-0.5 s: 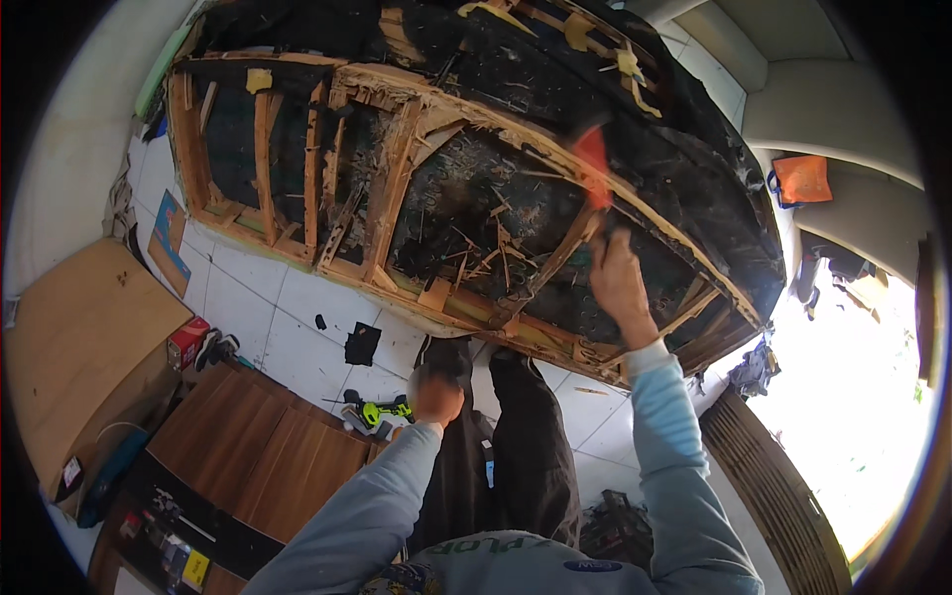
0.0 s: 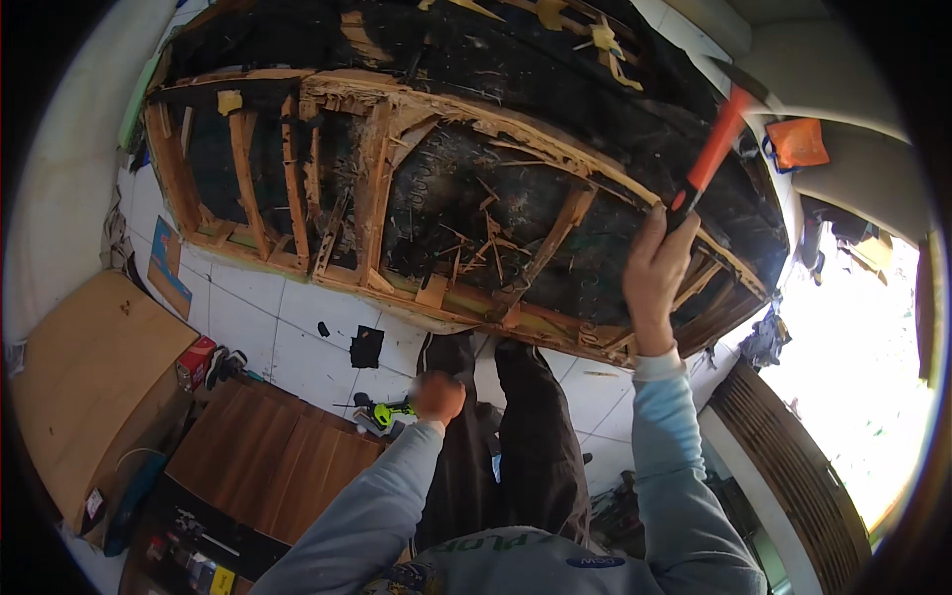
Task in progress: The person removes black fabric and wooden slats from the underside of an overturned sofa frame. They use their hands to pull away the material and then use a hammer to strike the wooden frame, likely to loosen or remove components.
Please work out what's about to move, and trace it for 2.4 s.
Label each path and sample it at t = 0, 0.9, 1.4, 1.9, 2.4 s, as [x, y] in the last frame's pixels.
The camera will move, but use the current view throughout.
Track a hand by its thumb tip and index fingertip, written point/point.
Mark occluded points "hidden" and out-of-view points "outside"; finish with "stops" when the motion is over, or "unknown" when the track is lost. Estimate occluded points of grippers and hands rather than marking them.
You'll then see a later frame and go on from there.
orange-handled hammer: [717, 144] [583, 207] [766, 214] [599, 168] [536, 167]
right hand: [643, 213]/[652, 210] [567, 269]/[572, 268] [680, 253]/[670, 250] [580, 238]/[582, 243] [536, 229]/[543, 236]

